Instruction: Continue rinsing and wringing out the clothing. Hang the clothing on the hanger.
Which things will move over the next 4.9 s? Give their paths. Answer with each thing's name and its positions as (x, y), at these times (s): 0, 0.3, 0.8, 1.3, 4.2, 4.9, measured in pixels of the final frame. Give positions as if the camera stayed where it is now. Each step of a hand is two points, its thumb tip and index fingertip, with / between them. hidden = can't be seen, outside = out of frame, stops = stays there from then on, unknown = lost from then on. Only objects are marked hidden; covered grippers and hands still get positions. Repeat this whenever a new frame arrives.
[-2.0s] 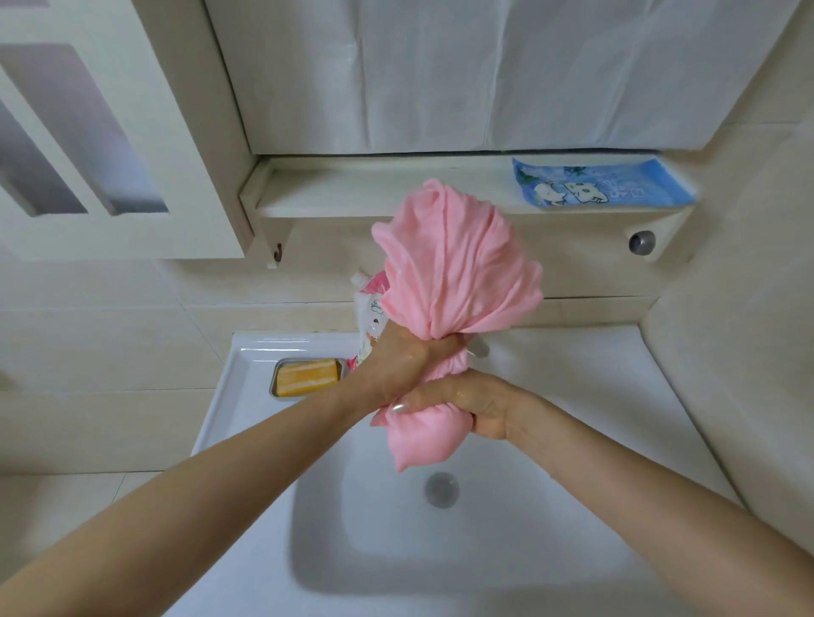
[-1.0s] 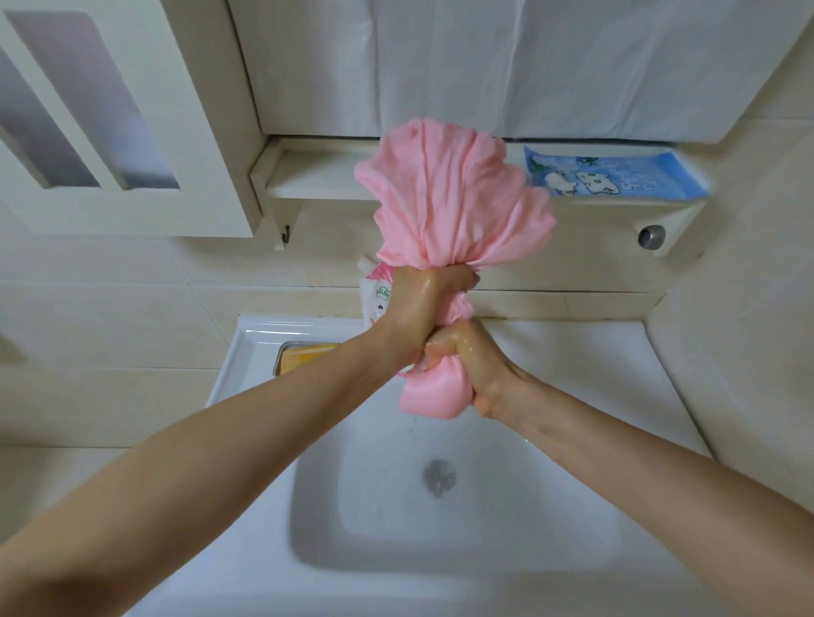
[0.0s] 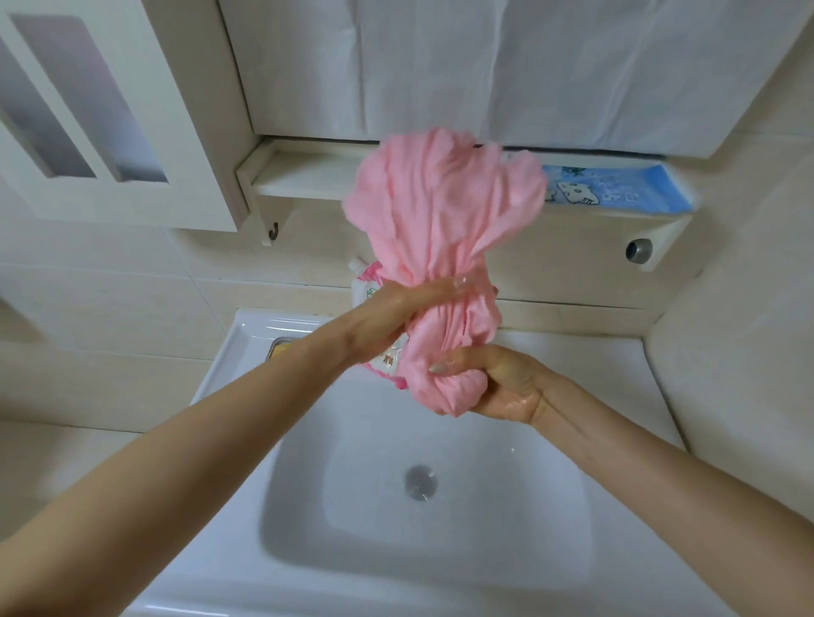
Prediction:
pink satin robe: (443, 254) (450, 251) (475, 237) (439, 231) hidden hidden
left hand: (477, 288)/(477, 282) (486, 293)/(469, 283) (506, 301)/(481, 274) (471, 288)/(454, 274) unknown
right hand: (427, 387)/(399, 359) (421, 410)/(401, 385) (407, 414)/(399, 395) (414, 389)/(403, 375) unknown

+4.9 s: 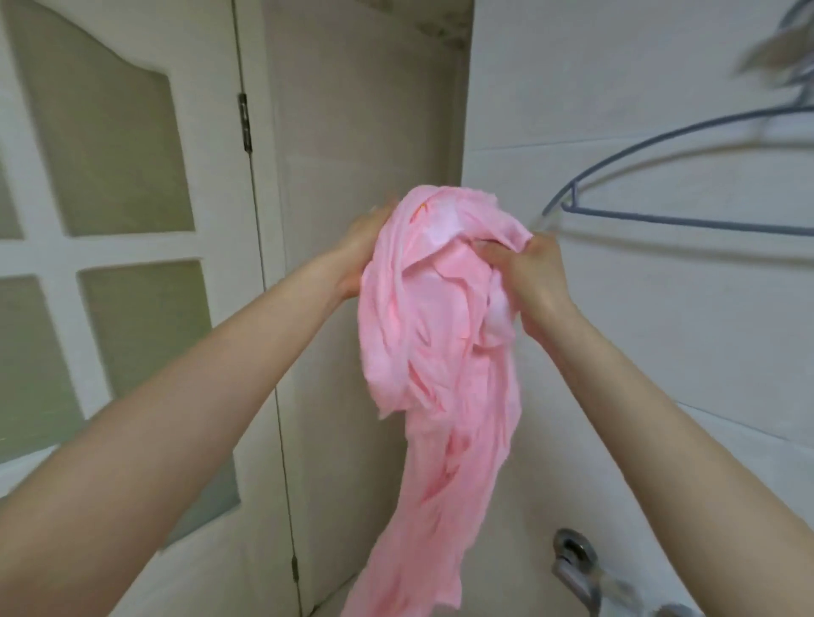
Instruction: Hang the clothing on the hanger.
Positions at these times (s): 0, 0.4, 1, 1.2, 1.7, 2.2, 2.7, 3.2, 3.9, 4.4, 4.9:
pink satin robe: (443, 369) (408, 367) (427, 361) (429, 382) (437, 406) (450, 351) (431, 405) (444, 371) (585, 363) (663, 407) (638, 369)
gray clothes hanger: (725, 172) (725, 172) (725, 172) (725, 172) (725, 172) (725, 172) (725, 172) (725, 172) (725, 172) (725, 172) (788, 147)
left hand: (411, 213)/(421, 229) (396, 211)/(423, 232) (441, 232)/(424, 253) (459, 200)/(472, 236) (412, 253)/(420, 248) (357, 216)/(358, 222) (364, 244)/(379, 247) (474, 178)/(478, 175) (546, 178)/(552, 175) (594, 278)/(560, 289) (535, 229)/(541, 225)
right hand: (472, 247)/(476, 244) (524, 220)/(522, 221) (477, 230)/(486, 200) (441, 276)/(451, 237) (471, 253)/(466, 273) (546, 237)/(533, 232) (553, 236)/(549, 232) (468, 218)/(484, 207) (695, 174)/(728, 161) outside outside

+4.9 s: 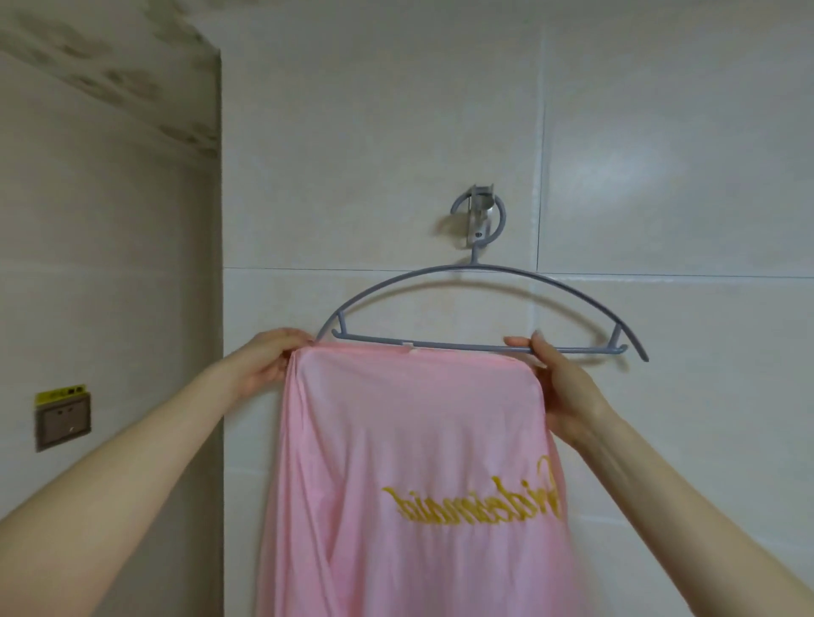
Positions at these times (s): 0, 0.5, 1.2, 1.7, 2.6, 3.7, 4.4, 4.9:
pink satin robe: (420, 483) (445, 457) (511, 488) (473, 497) (449, 461) (468, 433) (481, 457) (514, 429)
gray clothes hanger: (476, 295) (497, 296) (553, 236) (537, 257) (531, 256) (520, 268) (480, 295) (477, 296)
left hand: (308, 350)/(314, 346) (400, 292)/(394, 275) (464, 369)/(456, 343) (398, 403)/(392, 408) (427, 306)/(425, 299) (407, 276)/(402, 276) (382, 292)/(381, 287) (377, 291)/(385, 288)
right hand: (531, 335)/(502, 345) (539, 336)/(520, 342) (534, 295)/(527, 310) (525, 310)/(516, 324) (504, 312)/(499, 324) (570, 349)/(559, 330) (608, 396)/(578, 396) (646, 278)/(665, 282)

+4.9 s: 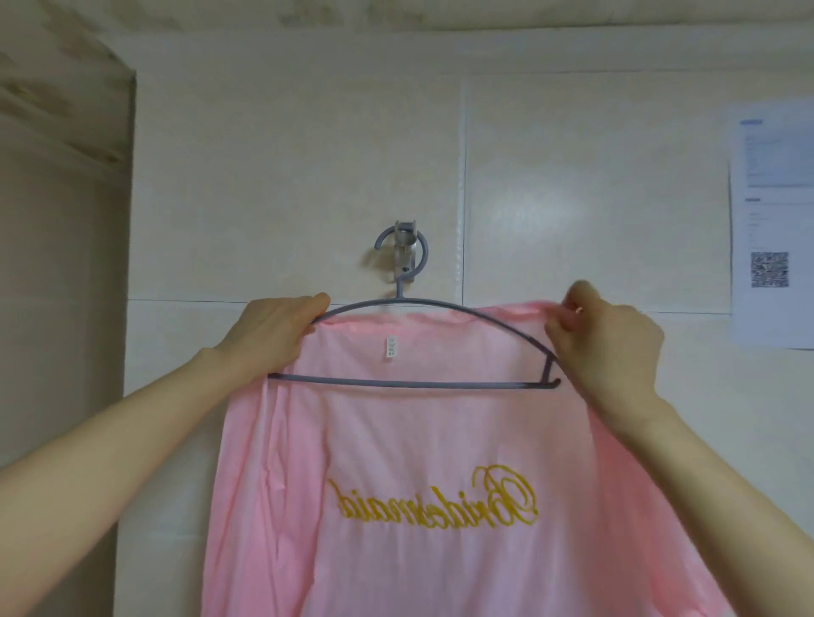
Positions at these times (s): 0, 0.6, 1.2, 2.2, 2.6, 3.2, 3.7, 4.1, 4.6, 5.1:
pink satin robe: (439, 471) (401, 477) (399, 473) (389, 476) (398, 500) (336, 543) (330, 607) (340, 614) (347, 616) outside
left hand: (302, 325)/(309, 322) (332, 321)/(328, 321) (297, 371)/(291, 342) (258, 335)/(255, 346) (237, 470)/(215, 451) (103, 478)/(110, 477) (95, 536)/(67, 517) (57, 549)/(31, 576) outside/(24, 594) outside
right hand: (558, 314)/(575, 318) (443, 467)/(420, 444) (490, 345)/(497, 318) (491, 312)/(516, 340) (395, 395)/(377, 383) (295, 443)/(306, 464) (247, 526)/(252, 535) (260, 557)/(263, 553) (264, 571)/(256, 565) (263, 577)/(250, 577)

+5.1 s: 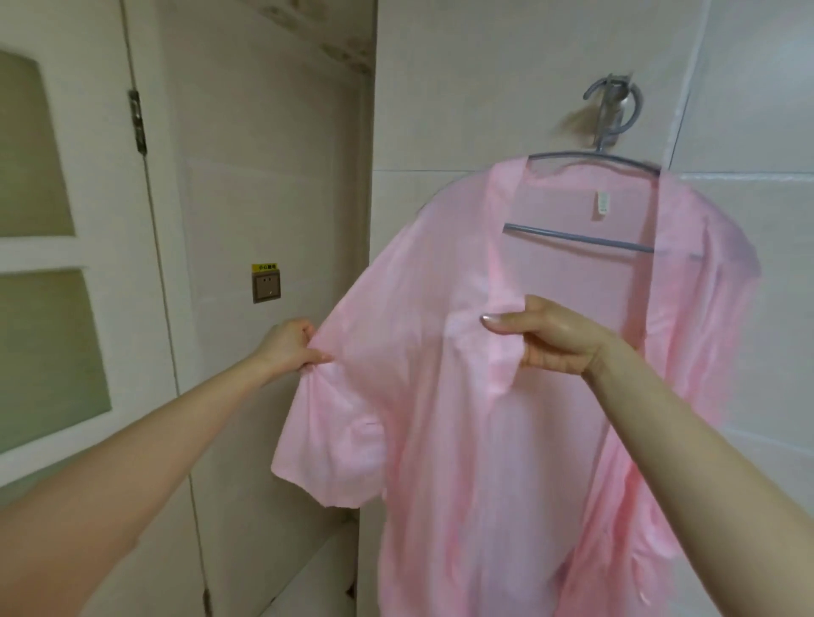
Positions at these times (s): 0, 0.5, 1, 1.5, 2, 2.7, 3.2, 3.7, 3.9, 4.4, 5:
pink satin robe: (521, 388) (525, 405) (536, 411) (534, 414) (525, 408) (505, 420) (505, 397) (504, 374) (514, 363) (566, 387) (575, 403)
left hand: (327, 363)/(309, 348) (289, 361)/(286, 365) (284, 364)/(288, 368) (289, 400)/(269, 393) (301, 374)/(295, 381) (284, 379)/(282, 356) (267, 339)/(270, 346) (280, 351)/(271, 343) (295, 325)/(303, 323) (610, 342)/(592, 321) (554, 288)/(553, 297)
right hand: (472, 334)/(463, 335) (466, 360)/(464, 362) (489, 386)/(487, 393) (473, 412)/(473, 387) (486, 421)/(483, 411) (487, 421)/(491, 418) (522, 352)/(531, 381) (548, 377)/(551, 379) (557, 343)/(578, 359) (609, 314)/(601, 322) (774, 385)/(786, 379)

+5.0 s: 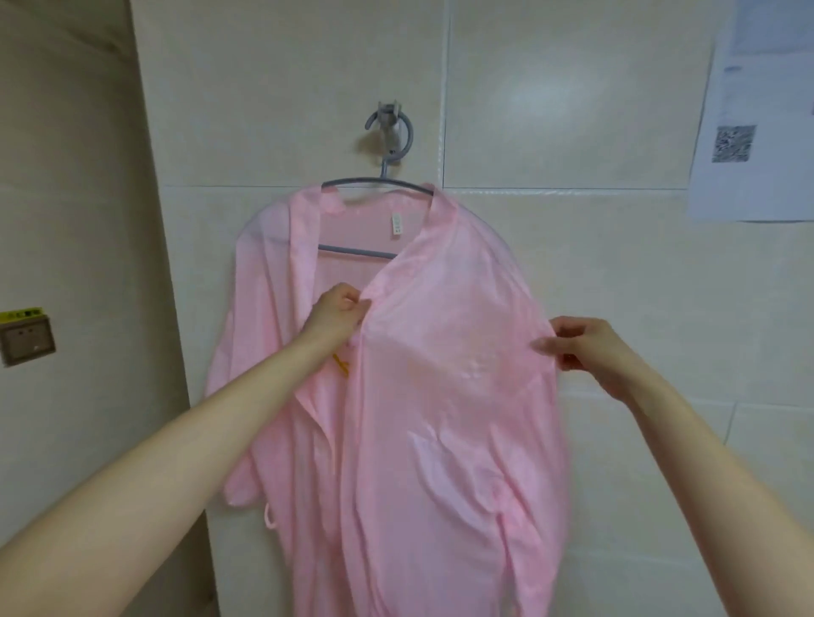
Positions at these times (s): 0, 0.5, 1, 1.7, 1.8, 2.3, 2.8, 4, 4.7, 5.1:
pink satin robe: (401, 401) (392, 399) (388, 404) (368, 409) (368, 411) (366, 412) (353, 425) (376, 403) (387, 420) (383, 427)
left hand: (368, 297)/(369, 306) (401, 364)/(400, 369) (391, 374)/(398, 366) (407, 430)/(430, 402) (451, 488)/(458, 469) outside outside (360, 541)/(354, 539) (323, 508)/(302, 511) (347, 552)/(338, 549)
right hand: (532, 351)/(538, 344) (557, 428)/(575, 432) (567, 458)/(597, 471) (579, 564)/(585, 559) (575, 570)/(583, 564) (581, 596)/outside outside (440, 550)/(455, 543) (536, 577)/(532, 570) outside

